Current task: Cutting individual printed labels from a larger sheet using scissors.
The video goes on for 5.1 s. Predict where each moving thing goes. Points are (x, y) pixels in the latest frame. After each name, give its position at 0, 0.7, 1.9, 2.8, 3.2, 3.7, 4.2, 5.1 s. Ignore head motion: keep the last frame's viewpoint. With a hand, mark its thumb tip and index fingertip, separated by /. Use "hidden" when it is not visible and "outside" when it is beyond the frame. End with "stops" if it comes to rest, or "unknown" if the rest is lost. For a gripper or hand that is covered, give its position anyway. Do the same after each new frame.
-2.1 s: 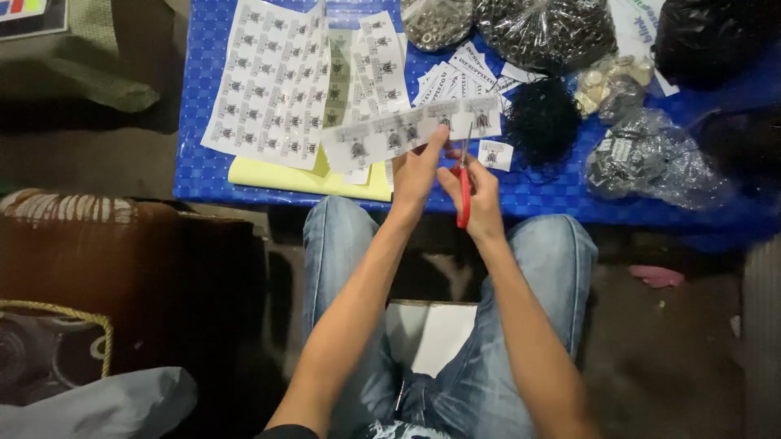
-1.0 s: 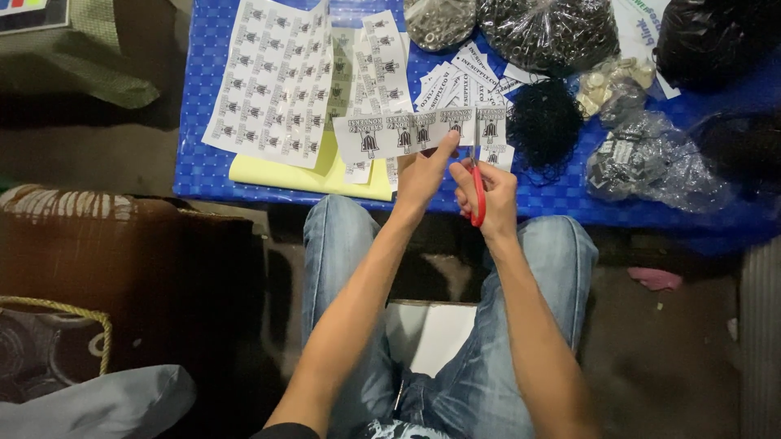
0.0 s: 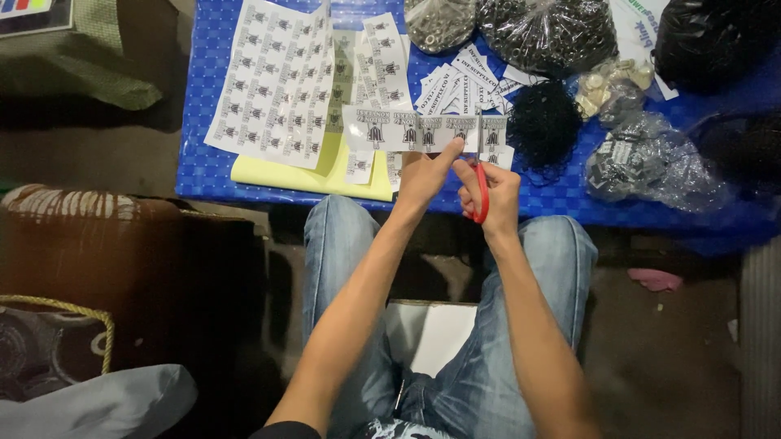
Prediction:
red-handled scissors: (480, 169) (484, 167) (462, 178) (469, 170) (470, 171) (470, 171) (472, 170) (479, 165)
left hand: (483, 117)/(447, 149) (471, 149)/(441, 165) (451, 121)/(442, 134) (463, 134)/(447, 135) (467, 133)/(450, 130) (469, 130)/(452, 125) (467, 142)/(456, 142) (465, 126)/(449, 125)
right hand: (454, 161)/(459, 185) (461, 153)/(466, 188) (439, 166)/(442, 166) (444, 162)/(447, 191) (445, 162)/(449, 194) (445, 164)/(451, 187) (448, 168)/(453, 173) (454, 162)/(463, 181)

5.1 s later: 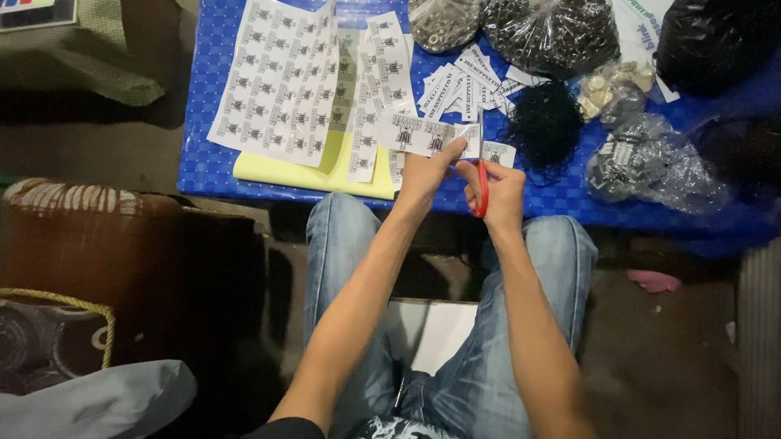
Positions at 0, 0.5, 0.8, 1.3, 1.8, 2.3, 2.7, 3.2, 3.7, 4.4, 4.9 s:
red-handled scissors: (481, 166) (533, 154) (537, 152) (518, 159) (458, 178) (465, 171) (471, 170) (468, 170) (472, 168) (476, 167) (480, 164)
strip of printed labels: (428, 137) (462, 144) (465, 141) (468, 142) (430, 127) (444, 128) (449, 130) (448, 129) (452, 132) (454, 138) (453, 140)
left hand: (468, 127)/(451, 126) (481, 138)/(462, 138) (477, 140)/(473, 159) (486, 139)/(468, 149) (451, 121)/(443, 141) (466, 131)/(433, 121) (469, 127)/(435, 118) (468, 126)/(442, 122) (473, 132)/(451, 125) (477, 132)/(444, 124) (479, 139)/(446, 129)
right hand: (456, 163)/(464, 182) (507, 156)/(513, 148) (513, 150)/(518, 144) (477, 147)/(487, 150) (433, 172)/(436, 163) (438, 169)/(440, 157) (445, 167)/(447, 174) (442, 165)/(450, 177) (448, 163)/(454, 178) (452, 160)/(462, 188) (458, 156)/(466, 180)

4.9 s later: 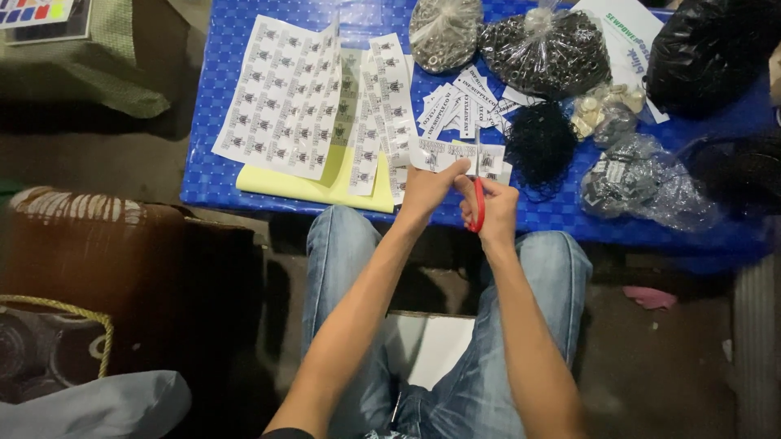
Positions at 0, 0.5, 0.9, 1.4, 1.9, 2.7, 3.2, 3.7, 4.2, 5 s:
red-handled scissors: (477, 180) (523, 168) (505, 174) (466, 186) (469, 185) (470, 184) (475, 182) (474, 181) (502, 170) (526, 166)
strip of printed labels: (451, 157) (467, 158) (458, 146) (462, 146) (462, 146) (466, 149) (470, 153) (456, 154) (466, 162) (477, 152)
left hand: (476, 157)/(444, 147) (479, 157)/(473, 167) (456, 143)/(458, 155) (455, 148)/(451, 168) (460, 149)/(458, 164) (459, 157)/(456, 171) (463, 161)/(456, 176) (463, 162)/(457, 176) (477, 167)/(466, 170) (404, 155)/(389, 152)
right hand: (456, 172)/(463, 195) (490, 169)/(506, 161) (484, 160)/(486, 158) (436, 182)/(443, 202) (441, 177)/(451, 205) (447, 178)/(454, 200) (452, 173)/(459, 198) (451, 176)/(460, 201) (474, 175)/(485, 163) (499, 164)/(512, 160)

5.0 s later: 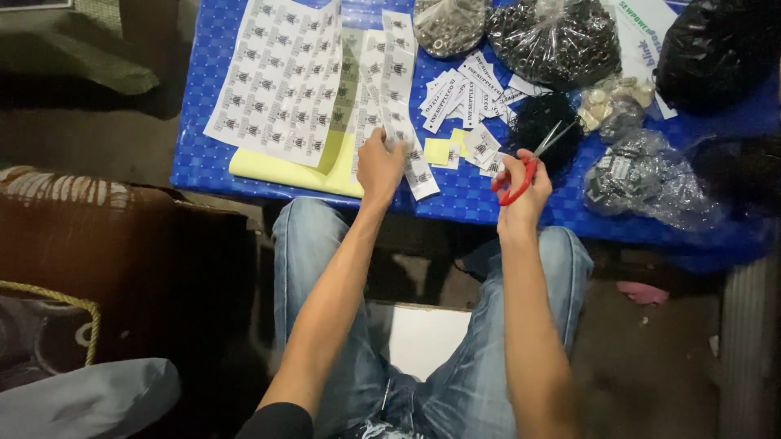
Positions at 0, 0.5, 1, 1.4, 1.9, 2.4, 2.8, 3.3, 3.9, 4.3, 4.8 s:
red-handled scissors: (532, 161) (505, 154) (540, 157) (550, 156) (536, 157) (469, 180) (475, 179) (478, 183) (483, 179) stops
long strip of printed labels: (398, 107) (442, 108) (430, 134) (440, 144) (399, 122) (401, 145) (412, 147) (402, 125) (418, 138) (412, 142) (411, 139)
left hand: (406, 145)/(390, 141) (467, 150)/(457, 137) (482, 171)/(469, 148) (474, 181)/(471, 175) (454, 134)/(453, 156) (474, 119)/(460, 143) (474, 141)/(458, 139) (476, 146)/(462, 143) (491, 135)/(473, 161) (492, 132)/(470, 166) (491, 138)/(464, 160)
right hand: (504, 158)/(518, 153) (472, 155)/(491, 142) (504, 156)/(528, 141) (508, 158)/(530, 136) (511, 148)/(524, 140) (439, 182)/(447, 191) (449, 177)/(453, 189) (451, 177)/(452, 192) (458, 176)/(458, 191) (456, 175)/(456, 198) (462, 173)/(462, 201)

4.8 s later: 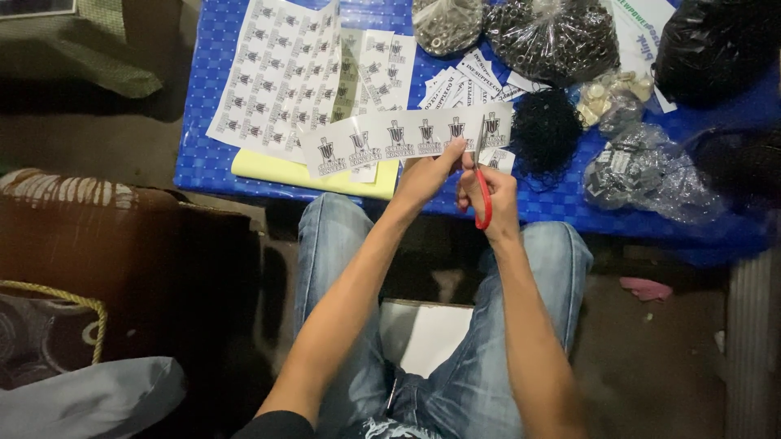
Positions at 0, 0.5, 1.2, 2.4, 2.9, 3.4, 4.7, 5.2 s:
red-handled scissors: (478, 173) (479, 175) (482, 172) (536, 157) (470, 176) stops
long strip of printed labels: (408, 135) (409, 131) (414, 131) (438, 132) (419, 126) (424, 128) stops
left hand: (486, 133)/(461, 156) (487, 136)/(460, 157) (483, 150)/(457, 157) (474, 137)/(459, 134) (450, 114)/(442, 148) (455, 127)/(453, 160) (455, 121)/(453, 153) (454, 123)/(452, 153)
right hand: (459, 169)/(460, 197) (454, 167)/(461, 196) (458, 165)/(469, 197) (511, 147)/(522, 142) (440, 176)/(452, 165) (449, 170)/(453, 172) stops

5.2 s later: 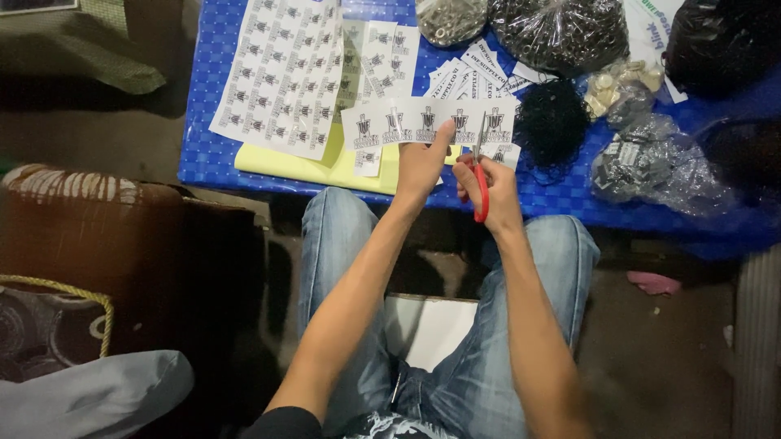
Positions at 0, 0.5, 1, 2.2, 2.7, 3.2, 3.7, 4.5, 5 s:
red-handled scissors: (478, 167) (479, 166) (479, 165) (485, 162) (504, 151) (534, 151) (493, 159) (481, 162) (481, 161)
long strip of printed labels: (428, 122) (430, 123) (429, 121) (439, 128) (428, 129) (437, 112) (437, 100) (449, 109) (446, 110)
left hand: (458, 115)/(456, 146) (456, 116)/(452, 143) (454, 117)/(449, 138) (466, 127)/(444, 118) (480, 122)/(453, 118) (454, 120)/(455, 136) (442, 105)/(449, 114) (451, 114)/(460, 130) (452, 114)/(462, 137)
right hand: (453, 164)/(456, 169) (449, 164)/(455, 173) (453, 155)/(460, 188) (458, 152)/(470, 181) (471, 147)/(479, 160) (500, 148)/(535, 133) (473, 153)/(472, 151) (459, 157)/(456, 179) (462, 158)/(458, 169)

